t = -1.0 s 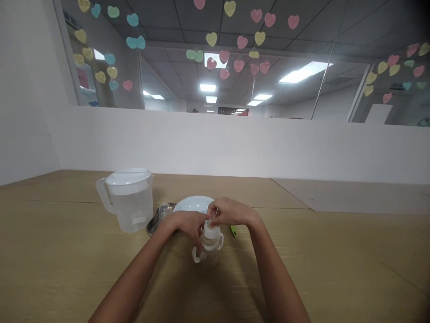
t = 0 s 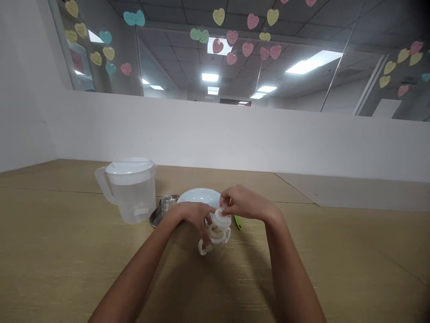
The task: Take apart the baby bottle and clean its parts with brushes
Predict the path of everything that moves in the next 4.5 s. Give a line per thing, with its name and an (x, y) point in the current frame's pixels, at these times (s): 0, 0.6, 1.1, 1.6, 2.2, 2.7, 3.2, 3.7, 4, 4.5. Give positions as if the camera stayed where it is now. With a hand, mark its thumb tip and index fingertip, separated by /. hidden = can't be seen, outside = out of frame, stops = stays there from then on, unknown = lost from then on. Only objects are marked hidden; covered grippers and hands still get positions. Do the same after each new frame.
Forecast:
white screw ring: (222, 220) (218, 228) (218, 229) (218, 230) (217, 231) (216, 233) (216, 234) stops
left hand: (207, 249)/(219, 228) (207, 248)/(216, 230) (209, 249)/(215, 235) (205, 251)/(219, 235) (202, 250)/(212, 238) (203, 250)/(212, 238) (203, 250)/(210, 239) stops
right hand: (225, 212)/(228, 212) (220, 223)/(222, 219) (218, 222)/(215, 218) (209, 216)/(220, 227) (212, 215)/(219, 216) (220, 227)/(218, 223) (217, 219)/(214, 220) (216, 236)/(213, 217) (210, 231)/(212, 216) (210, 229)/(212, 218)

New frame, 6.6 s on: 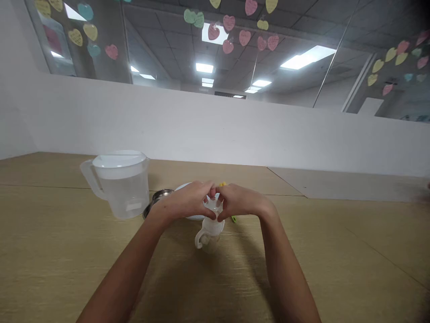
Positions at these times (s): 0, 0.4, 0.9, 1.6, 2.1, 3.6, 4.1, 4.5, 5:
clear bottle cap: (214, 205) (214, 210) (214, 212) (213, 213) (218, 209) (217, 217) (216, 205) (218, 199) (208, 202)
left hand: (219, 218)/(214, 200) (218, 226)/(215, 206) (218, 226)/(216, 210) (206, 238)/(208, 219) (209, 239)/(207, 222) (217, 246)/(208, 223) (214, 245)/(205, 214) stops
right hand: (219, 222)/(213, 204) (221, 229)/(218, 216) (221, 229)/(213, 216) (214, 220)/(207, 202) (210, 214)/(219, 207) (207, 216)/(219, 218) (217, 205)/(215, 198) (220, 198)/(215, 193) (209, 202)/(207, 194)

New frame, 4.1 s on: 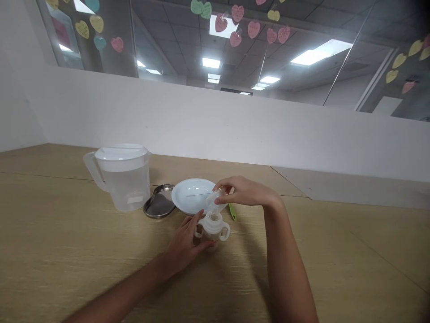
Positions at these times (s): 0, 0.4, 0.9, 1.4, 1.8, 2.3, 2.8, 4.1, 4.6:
white screw ring: (213, 222) (213, 222) (213, 222) (213, 222) (213, 222) (211, 225) (212, 221) (222, 204) (230, 169)
clear silicone nipple: (214, 214) (214, 214) (214, 214) (214, 214) (214, 214) hidden hidden (224, 196) (229, 172)
clear bottle cap: (215, 202) (217, 196) (208, 198) (200, 205) (197, 203) stops
left hand: (212, 242)/(204, 211) (212, 240)/(201, 207) (211, 241)/(203, 210) (212, 243)/(204, 212) (212, 243)/(204, 211) (213, 243)/(204, 211) (214, 242)/(205, 208) (211, 245)/(204, 210) (214, 185)/(218, 179)
right hand: (216, 202)/(215, 195) (219, 195)/(215, 190) (209, 199)/(208, 190) (205, 204)/(201, 203) (207, 190)/(208, 200) (208, 228)/(208, 214) (210, 214)/(217, 212) (229, 195)/(221, 197) (232, 173)/(224, 170)

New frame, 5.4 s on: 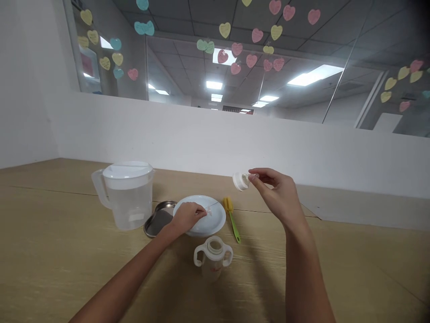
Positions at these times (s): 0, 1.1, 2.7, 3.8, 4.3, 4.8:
white screw ring: (240, 182) (198, 201) (189, 219) (189, 224) stops
clear silicone nipple: (247, 179) (207, 196) (208, 217) (210, 220) stops
translucent pitcher with white lid: (130, 196) (130, 196) (130, 196) (130, 196) (131, 198) (139, 193)
left hand: (208, 213)/(206, 217) (207, 211)/(214, 192) (187, 222)/(188, 217) (144, 170)/(142, 158) (96, 171)/(105, 174) unknown
right hand: (251, 177)/(249, 173) (203, 194)/(201, 201) (207, 224)/(213, 216) (233, 192)/(236, 199) (247, 182)/(249, 193) (259, 177)/(258, 187)

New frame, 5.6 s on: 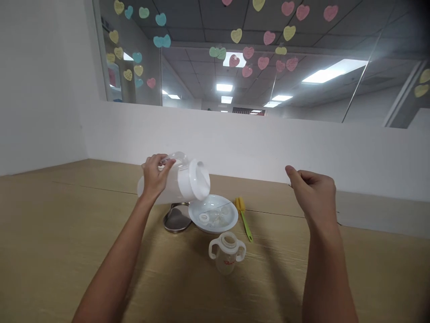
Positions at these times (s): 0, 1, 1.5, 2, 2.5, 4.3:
translucent pitcher with white lid: (176, 180) (184, 190) (183, 190) (189, 192) (196, 193) (168, 175)
left hand: (172, 160)/(169, 159) (201, 175)/(195, 169) (199, 174)/(194, 169) unknown
right hand: (290, 170)/(306, 191) (282, 171)/(291, 191) (281, 171)/(288, 191) stops

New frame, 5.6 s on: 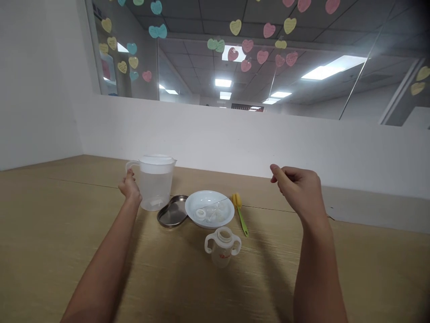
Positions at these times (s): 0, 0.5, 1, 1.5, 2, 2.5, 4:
clear silicone nipple: (220, 211) (220, 211) (220, 211) (221, 204) (222, 198) (222, 193) (211, 178)
green-handled yellow sponge brush: (240, 214) (240, 214) (240, 214) (245, 214) (270, 196) (250, 198) (235, 197)
right hand: (273, 168)/(276, 187) (265, 169)/(269, 188) (244, 213)/(249, 217) (243, 224)/(244, 226) (267, 208)/(268, 211) (248, 210)/(253, 217) (239, 203)/(244, 215)

